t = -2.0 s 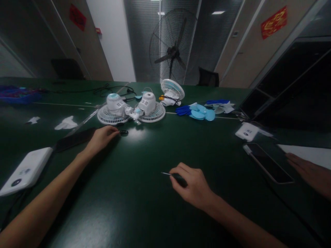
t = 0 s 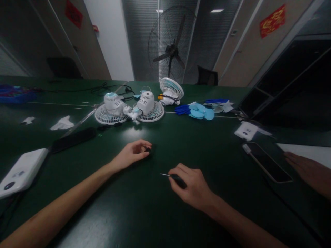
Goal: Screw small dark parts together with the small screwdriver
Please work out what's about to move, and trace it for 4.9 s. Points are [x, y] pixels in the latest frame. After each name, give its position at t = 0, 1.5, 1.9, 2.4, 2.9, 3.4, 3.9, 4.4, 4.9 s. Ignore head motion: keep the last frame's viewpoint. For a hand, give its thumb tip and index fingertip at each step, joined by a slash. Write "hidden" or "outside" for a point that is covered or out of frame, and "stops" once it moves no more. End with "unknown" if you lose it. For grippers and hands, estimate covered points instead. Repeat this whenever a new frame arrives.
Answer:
small dark part with green circuit board: [148, 149] [157, 176] [155, 177] [149, 158] [121, 133] stops
left hand: [149, 153]/[151, 146] [158, 183]/[169, 171] [155, 191]/[167, 169] [152, 163]/[152, 160] [122, 133]/[122, 129] [115, 141]/[116, 138] [118, 134]/[117, 133] [121, 133]/[119, 132] [123, 134]/[121, 132]

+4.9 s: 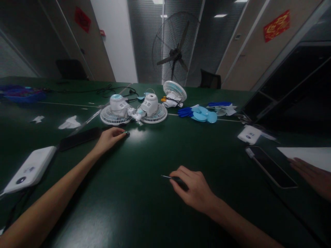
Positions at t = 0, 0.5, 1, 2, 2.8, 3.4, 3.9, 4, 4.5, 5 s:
small black-handled screwdriver: [178, 181] [181, 179] [180, 181] [180, 183] [182, 181] [185, 176] stops
small dark part with green circuit board: [127, 134] [160, 176] [160, 176] [160, 178] [161, 177] [167, 185] [128, 137] stops
left hand: [127, 135]/[125, 133] [161, 181]/[162, 178] [160, 181]/[162, 177] [159, 183]/[161, 179] [158, 183]/[161, 179] [163, 198]/[169, 195] [129, 139]/[131, 135] [126, 136]/[127, 133] [124, 134]/[125, 132] [123, 134]/[123, 132]
right hand: [173, 181]/[169, 178] [176, 179]/[173, 178] [176, 181]/[172, 180] [176, 183]/[174, 184] [177, 180]/[175, 181] [181, 174]/[178, 175] [179, 175]/[177, 176] stops

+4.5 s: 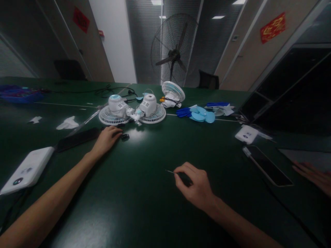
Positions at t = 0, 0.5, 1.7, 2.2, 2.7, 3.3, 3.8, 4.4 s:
small black-handled screwdriver: [183, 176] [183, 177] [182, 177] [182, 177] [182, 177] [179, 178] [178, 180] [176, 181]
small dark part with green circuit board: [125, 137] [125, 137] [127, 137] [127, 136] [127, 136] [147, 157] [157, 173] [160, 176]
left hand: [122, 134]/[123, 132] [122, 134]/[122, 132] [126, 136]/[125, 135] [127, 136]/[126, 133] [127, 135]/[128, 134] [146, 158]/[147, 157] [157, 178]/[162, 173] [159, 182]/[165, 176]
right hand: [177, 175]/[174, 175] [177, 175]/[174, 176] [176, 175]/[174, 175] [176, 175]/[174, 175] [176, 176]/[173, 176] [174, 177]/[172, 177] [173, 179]/[171, 179] [171, 182]/[167, 180]

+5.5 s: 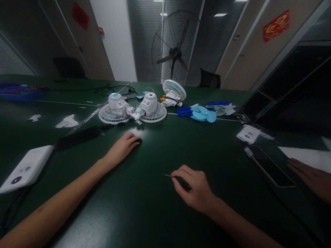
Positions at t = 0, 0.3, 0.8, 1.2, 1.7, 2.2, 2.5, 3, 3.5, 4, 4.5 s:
small dark part with green circuit board: [139, 141] [125, 132] [124, 132] [125, 132] [124, 132] [125, 133] [125, 133] [125, 134] [126, 134] [124, 135] [123, 135]
left hand: [139, 144]/[142, 140] [125, 134]/[128, 130] [122, 130]/[123, 129] [125, 132]/[127, 131] [124, 131]/[125, 130] [123, 133]/[125, 131] [121, 136]/[126, 131] [118, 139]/[127, 130] [125, 136]/[129, 132] [123, 137]/[125, 133] [122, 137]/[123, 133]

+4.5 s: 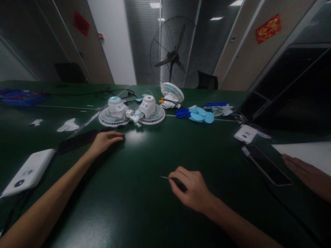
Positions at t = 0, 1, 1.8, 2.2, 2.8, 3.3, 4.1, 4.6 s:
small dark part with green circuit board: [123, 137] [124, 138] [125, 140] [126, 140] [138, 147] [158, 175] [158, 176] [158, 179]
left hand: [122, 139]/[123, 135] [125, 140]/[125, 136] [125, 139]/[125, 136] [126, 138]/[125, 136] [140, 151]/[143, 141] [158, 181]/[167, 167] [161, 184]/[168, 170] [157, 186]/[163, 181]

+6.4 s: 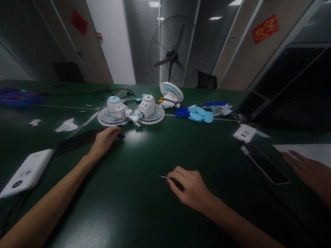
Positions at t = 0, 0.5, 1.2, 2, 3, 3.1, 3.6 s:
small dark part with green circuit board: [121, 136] [121, 136] [122, 135] [157, 174] [157, 175] stops
left hand: [120, 134]/[121, 130] [120, 134]/[123, 131] [122, 136]/[124, 134] [156, 179]/[160, 175] [158, 181]/[164, 170] [158, 181]/[163, 173] [159, 183]/[160, 179]

